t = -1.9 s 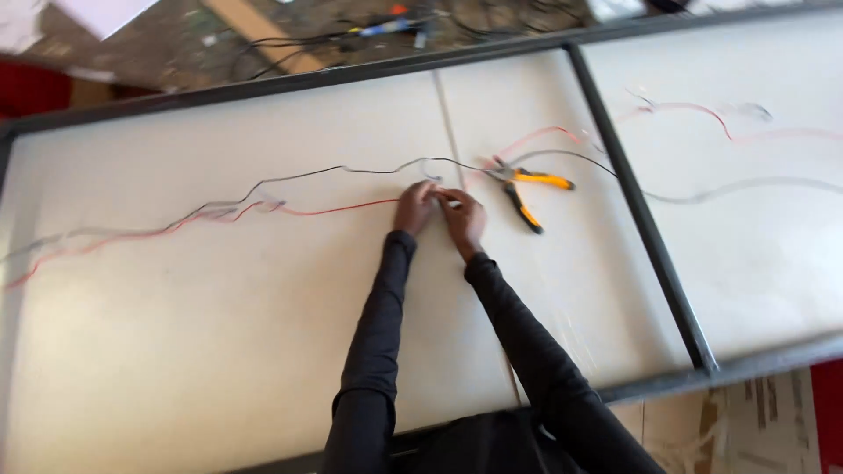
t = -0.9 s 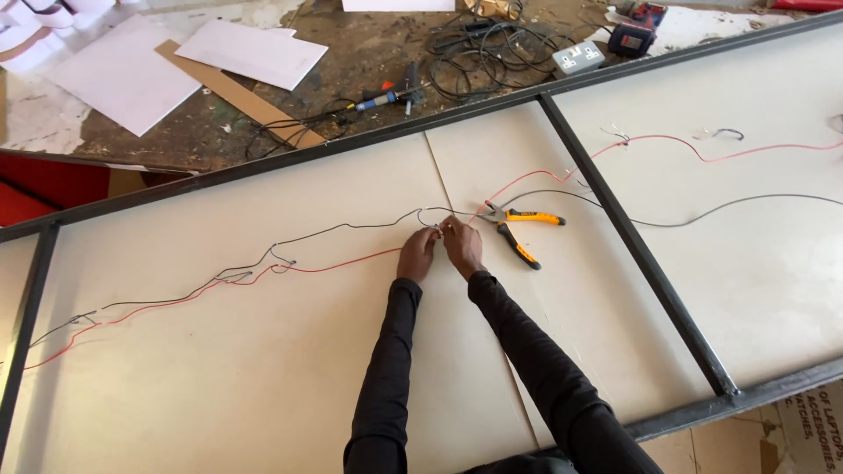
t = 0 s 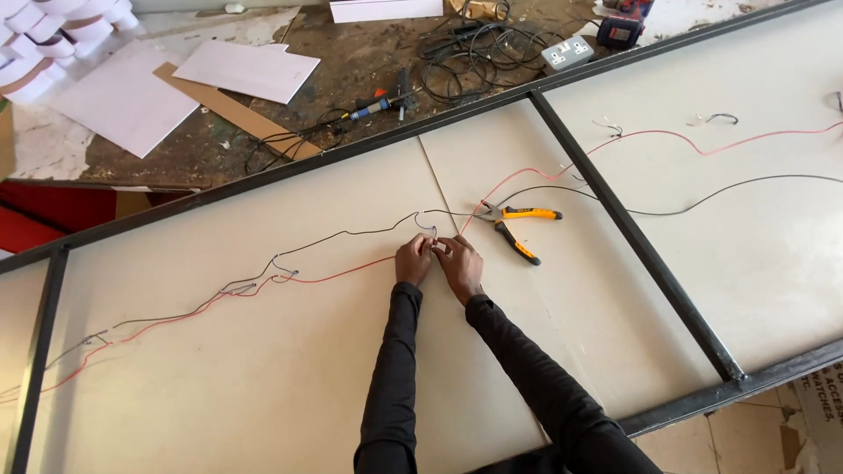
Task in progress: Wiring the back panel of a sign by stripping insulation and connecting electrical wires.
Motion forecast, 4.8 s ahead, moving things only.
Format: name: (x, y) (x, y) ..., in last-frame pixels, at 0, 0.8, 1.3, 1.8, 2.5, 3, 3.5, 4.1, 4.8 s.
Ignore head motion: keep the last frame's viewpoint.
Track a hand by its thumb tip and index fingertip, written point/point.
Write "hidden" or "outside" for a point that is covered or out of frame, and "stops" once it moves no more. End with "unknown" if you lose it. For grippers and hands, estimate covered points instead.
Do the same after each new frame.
right hand: (432, 248)/(435, 240) (442, 229)/(445, 234) (439, 231)/(440, 234) (433, 245)/(443, 238) (439, 242)/(439, 240) (435, 235)/(438, 242) (456, 229)/(455, 218) (442, 238)/(439, 226) (446, 227)/(449, 223)

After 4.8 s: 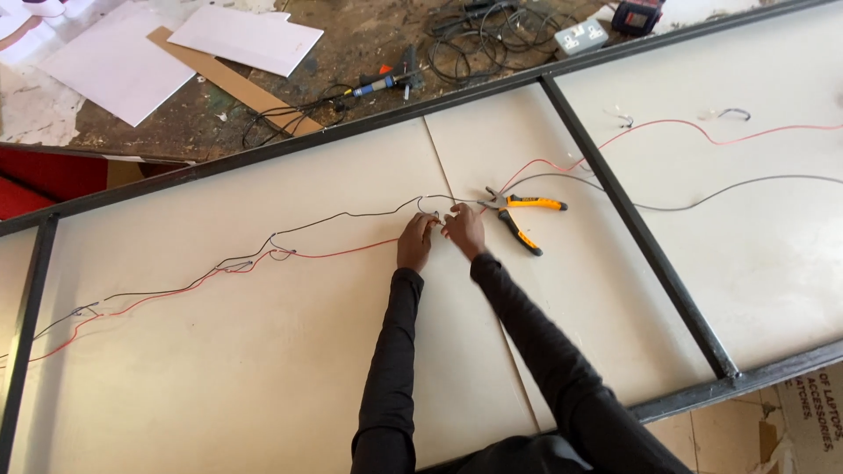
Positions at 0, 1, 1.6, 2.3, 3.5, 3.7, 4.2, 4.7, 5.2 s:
long red wire: (441, 225) (441, 221) (444, 227) (438, 217) (440, 224) (437, 225) (434, 224) (460, 222) (511, 205)
left hand: (433, 220)/(438, 221) (439, 221)/(442, 220) (436, 221)/(437, 223) (432, 223)/(438, 218) (438, 220)/(435, 221) (438, 224)/(435, 223) (439, 221)/(440, 218) (501, 218)/(504, 214) (556, 205)/(557, 176)
right hand: (446, 217)/(450, 213) (445, 220)/(445, 219) (453, 220)/(447, 215) (433, 222)/(442, 225) (443, 226)/(449, 218) (441, 225)/(438, 223) (441, 235)/(440, 223) (612, 240)/(607, 251) (641, 197)/(661, 129)

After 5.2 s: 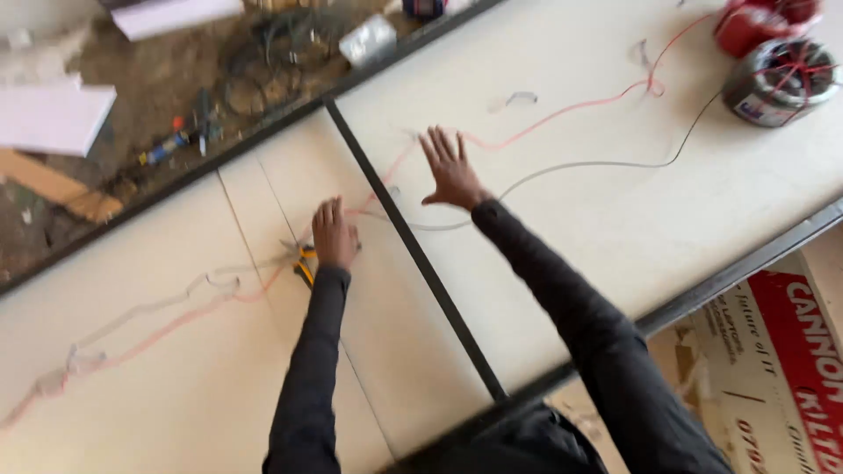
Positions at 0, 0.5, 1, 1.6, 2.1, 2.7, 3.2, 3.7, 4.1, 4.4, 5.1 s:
orange and black pliers: (304, 259) (304, 259) (304, 259) (306, 259) (347, 296) (339, 297) (334, 290) (342, 304) (382, 304) (382, 297) (382, 297)
long red wire: (298, 248) (350, 210) (346, 219) (327, 209) (318, 214) (331, 218) (370, 204) (375, 200) (344, 191) (357, 197) (366, 193)
long black wire: (270, 261) (362, 215) (356, 216) (337, 217) (348, 242) (350, 242) (394, 210) (401, 199) (376, 212) (376, 212) (366, 188)
left hand: (355, 232)/(342, 205) (373, 214)/(367, 208) (376, 211)/(375, 212) (330, 247)/(281, 260) (338, 267)/(299, 261) (336, 282)/(307, 302) (321, 276)/(324, 283) (326, 283)/(328, 290) (370, 261)/(348, 276) (374, 220)/(336, 179) (350, 205)/(351, 201)
right hand: (426, 212)/(420, 143) (448, 199)/(441, 180) (450, 180)/(432, 136) (423, 176)/(437, 164) (454, 147)/(479, 159) (477, 156)/(481, 156) (478, 148)/(481, 150) (484, 138)/(477, 139) (439, 180)/(424, 144) (403, 214)/(395, 155) (434, 153)/(429, 149)

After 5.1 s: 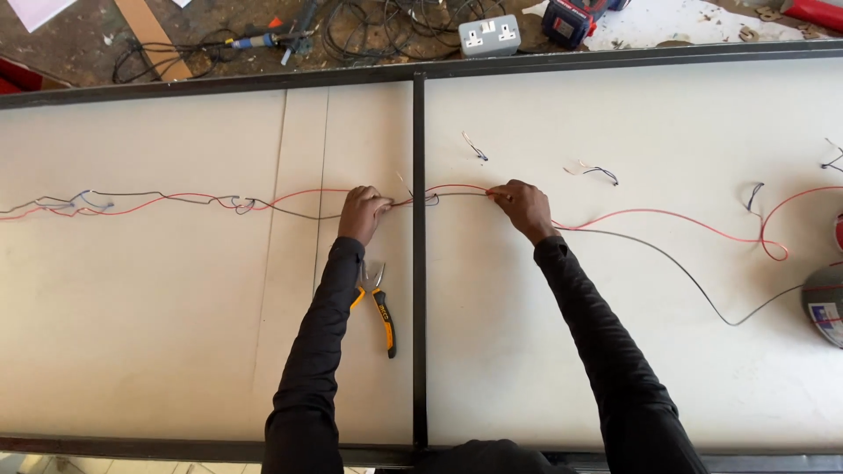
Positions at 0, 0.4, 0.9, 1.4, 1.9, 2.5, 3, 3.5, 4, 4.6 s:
orange and black pliers: (375, 300) (381, 297) (395, 356) (480, 266) (471, 257) (466, 209) (475, 212) (466, 200) (469, 175) (477, 176)
long red wire: (408, 201) (403, 202) (411, 205) (416, 202) (412, 199) (415, 195) (425, 172) (421, 165) (428, 164) (432, 161)
long black wire: (408, 203) (404, 205) (412, 209) (414, 206) (409, 204) (414, 201) (428, 190) (425, 185) (437, 176) (444, 174)
left hand: (388, 205)/(390, 202) (410, 204)/(406, 201) (413, 207)/(419, 205) (420, 202)/(416, 201) (426, 201)/(421, 199) (421, 199)/(421, 191) (442, 179)/(441, 182) (444, 173)/(442, 179) (452, 175)/(450, 180) (455, 179)/(453, 181)
right hand: (492, 197)/(488, 190) (362, 307)/(390, 274) (385, 352)/(386, 355) (467, 275)/(468, 273) (459, 246)/(460, 250) (456, 198)/(459, 209) (461, 203)/(463, 205) (457, 197)/(461, 199) (469, 196)/(481, 181) (484, 182)/(490, 175)

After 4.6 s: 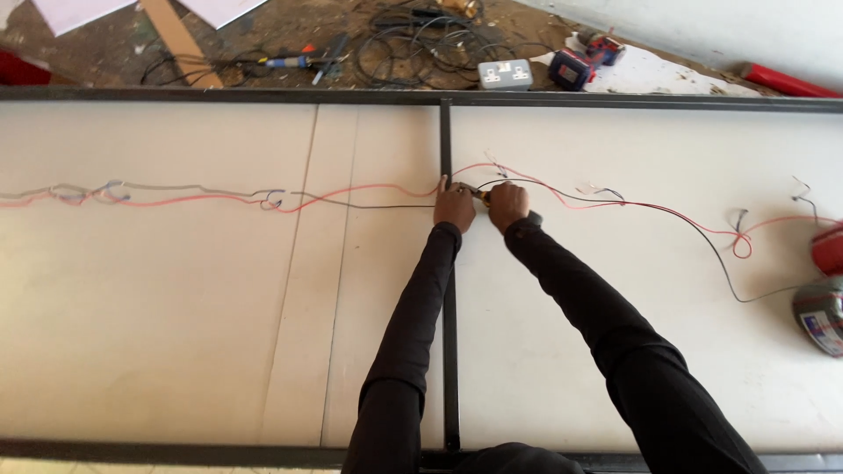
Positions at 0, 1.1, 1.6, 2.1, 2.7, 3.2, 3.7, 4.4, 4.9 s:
orange and black pliers: (490, 199) (502, 204) (520, 240) (540, 265) (483, 211) (493, 214) (487, 205) stops
long red wire: (448, 183) (451, 190) (444, 199) (436, 207) (437, 204) (452, 197) (454, 201) (464, 197) (471, 194)
long black wire: (461, 194) (457, 203) (462, 212) (437, 212) (438, 201) (452, 196) (455, 205) (465, 204) (468, 208)
left hand: (470, 199)/(468, 202) (479, 208)/(476, 210) (454, 174)/(447, 171) (438, 207)/(439, 209) (444, 201)/(441, 202) (477, 192)/(470, 191) (470, 197)/(470, 198) (468, 193)/(468, 196) (470, 201)/(471, 207)
right hand: (497, 204)/(501, 199) (510, 212)/(517, 214) (513, 237)/(520, 243) (536, 271)/(531, 272) (472, 206)/(479, 203) (477, 211)/(490, 214) (475, 219)/(485, 221) (494, 199)/(499, 196) (497, 205)/(500, 204)

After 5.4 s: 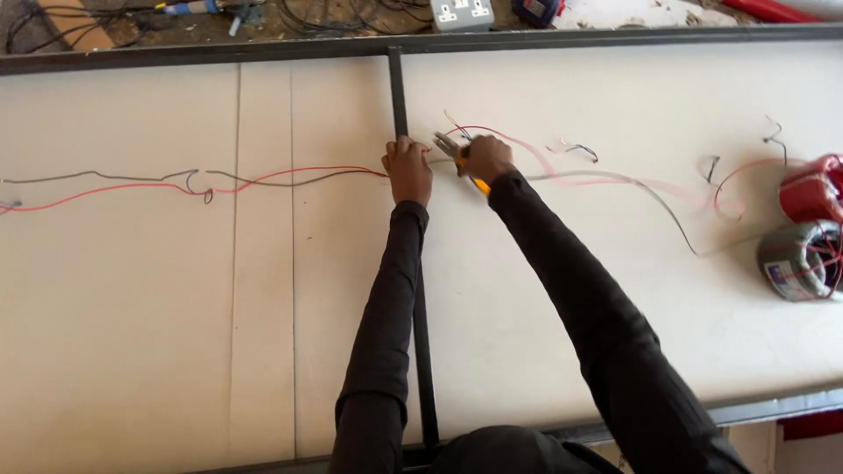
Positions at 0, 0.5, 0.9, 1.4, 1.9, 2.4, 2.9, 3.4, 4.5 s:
orange and black pliers: (464, 162) (498, 223) (495, 233) stops
long red wire: (421, 151) (390, 175) (391, 177) (397, 167) (416, 148) (412, 146) (416, 144) (422, 154) (419, 152)
long black wire: (421, 165) (392, 177) (393, 188) (411, 176) (429, 161) (425, 157) (421, 157) (427, 161) (429, 167)
left hand: (424, 157)/(431, 155) (390, 197)/(389, 187) (395, 195)/(396, 191) (409, 182)/(405, 178) (420, 162)/(427, 158) (416, 168)/(421, 161) (424, 164)/(427, 162) (429, 163)/(427, 160) (429, 169)/(431, 163)
right hand: (459, 174)/(477, 160) (491, 214)/(501, 219) (424, 202)/(426, 194) (427, 180)/(424, 183) (431, 162)/(433, 159) (434, 161)/(434, 154) (427, 159)/(426, 154) (425, 156)/(419, 151) (436, 162)/(438, 165)

